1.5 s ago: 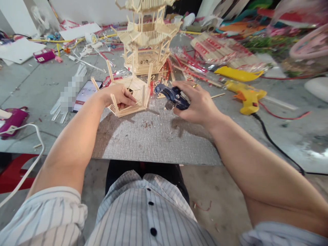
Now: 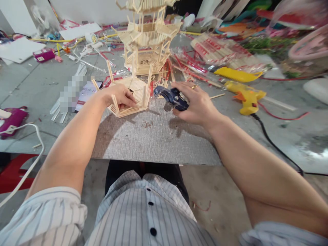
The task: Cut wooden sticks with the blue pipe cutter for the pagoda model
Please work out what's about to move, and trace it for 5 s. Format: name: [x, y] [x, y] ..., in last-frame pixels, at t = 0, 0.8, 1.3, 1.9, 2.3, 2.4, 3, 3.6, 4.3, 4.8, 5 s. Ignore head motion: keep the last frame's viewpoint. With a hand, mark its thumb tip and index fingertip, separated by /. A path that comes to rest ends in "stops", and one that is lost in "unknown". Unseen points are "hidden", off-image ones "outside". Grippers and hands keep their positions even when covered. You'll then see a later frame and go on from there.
blue pipe cutter: [173, 98] [167, 104] stops
short wooden stick: hidden hidden hidden hidden hidden hidden hidden [137, 89] [140, 84] [142, 81] [141, 80]
hexagonal wooden stick base with posts: [130, 95] [127, 93] [127, 93] [127, 92] [127, 92] [127, 92] [126, 92] stops
left hand: [135, 108]/[135, 107] [135, 102]/[135, 102] [135, 102]/[135, 101] [137, 103]/[135, 101] [135, 102]/[135, 101] [136, 102]/[135, 101] [133, 93]/[133, 94] [136, 93]/[136, 93] [134, 102]/[139, 103] [137, 98]/[140, 99] [136, 99]/[140, 99]
right hand: [174, 109]/[168, 86] [167, 113]/[162, 92] [166, 112]/[165, 92] [168, 112]/[165, 92] [167, 111]/[164, 93] [168, 111]/[164, 93] [169, 111]/[166, 92] stops

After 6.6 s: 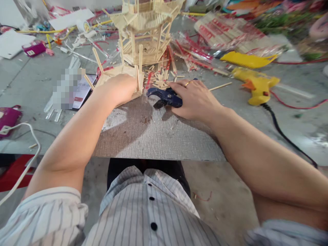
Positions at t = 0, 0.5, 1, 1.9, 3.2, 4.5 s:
short wooden stick: [137, 75] [136, 78] [136, 79] [136, 79] [135, 84] [162, 97]
left hand: [128, 98]/[131, 98] [128, 98]/[129, 100] [126, 99]/[128, 100] [134, 97]/[131, 95] [135, 94]/[130, 94] [168, 99]/[156, 102]

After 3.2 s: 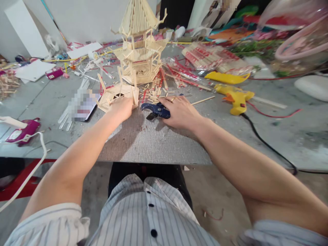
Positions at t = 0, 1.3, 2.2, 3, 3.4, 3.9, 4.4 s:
short wooden stick: [134, 100] [151, 111] [150, 110] [149, 107] [150, 108] stops
left hand: [134, 107]/[131, 107] [154, 113]/[147, 115] [154, 113]/[147, 114] [152, 112]/[145, 114] [152, 111]/[148, 116] [151, 111]/[144, 120] [152, 112]/[143, 121]

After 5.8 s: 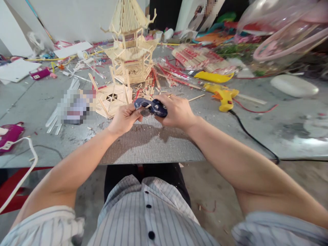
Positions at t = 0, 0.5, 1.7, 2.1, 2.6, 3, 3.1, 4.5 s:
blue pipe cutter: [155, 107] [156, 107] hidden [154, 111] [153, 110] [154, 110] [156, 108] [181, 77]
short wooden stick: [146, 108] [144, 107] [137, 106] [138, 106] [138, 105] [136, 103] [135, 103] [94, 67]
left hand: [145, 110]/[141, 120] [147, 109]/[141, 119] [137, 108]/[135, 112] [137, 108]/[134, 111] [137, 107]/[134, 110] [137, 107]/[133, 112] [136, 107]/[133, 113] [100, 77]/[99, 76]

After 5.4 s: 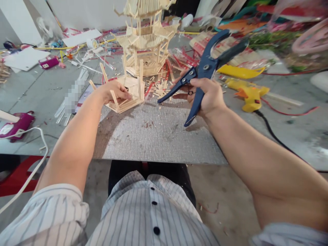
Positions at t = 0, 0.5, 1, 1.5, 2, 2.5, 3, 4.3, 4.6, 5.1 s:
blue pipe cutter: [206, 68] [205, 69] [205, 69] [205, 69] [205, 69] [206, 69] [206, 69] [207, 68] [206, 67] [199, 72]
left hand: [133, 98]/[128, 98] [139, 100]/[132, 101] [139, 102]/[132, 102] [135, 102]/[131, 102] [134, 101]/[131, 103] [134, 100]/[129, 102] [133, 100]/[131, 102] [134, 99]/[130, 100] [133, 98]/[129, 99] [124, 86]/[124, 88]
right hand: [191, 83]/[192, 79] [192, 83]/[191, 78] [192, 82]/[192, 78] [192, 83]/[192, 78] [192, 83]/[192, 79] [192, 82]/[191, 77] [191, 83]/[190, 77] [191, 82]/[191, 77] [190, 83]/[190, 77] [177, 96]/[181, 76]

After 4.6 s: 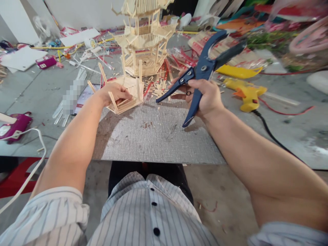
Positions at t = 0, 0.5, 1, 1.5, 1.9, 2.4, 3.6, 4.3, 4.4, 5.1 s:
blue pipe cutter: [204, 68] [197, 73] [163, 106] [163, 108] [169, 109] stops
short wooden stick: [127, 94] [121, 88] [128, 82] [141, 70] [152, 89] [155, 85] [155, 90] [148, 89] stops
long wooden stick: hidden hidden [216, 92] [216, 92] [216, 92] [197, 91] [154, 102] stops
left hand: [132, 98]/[128, 99] [123, 86]/[123, 88] unknown
right hand: [188, 83]/[189, 77] [176, 97]/[179, 76] [160, 119]/[157, 97] [156, 121]/[156, 100] [172, 99]/[168, 91] [197, 98]/[194, 100] [157, 120]/[151, 123] [155, 112]/[157, 107] [155, 111]/[158, 108] [155, 111]/[159, 110]

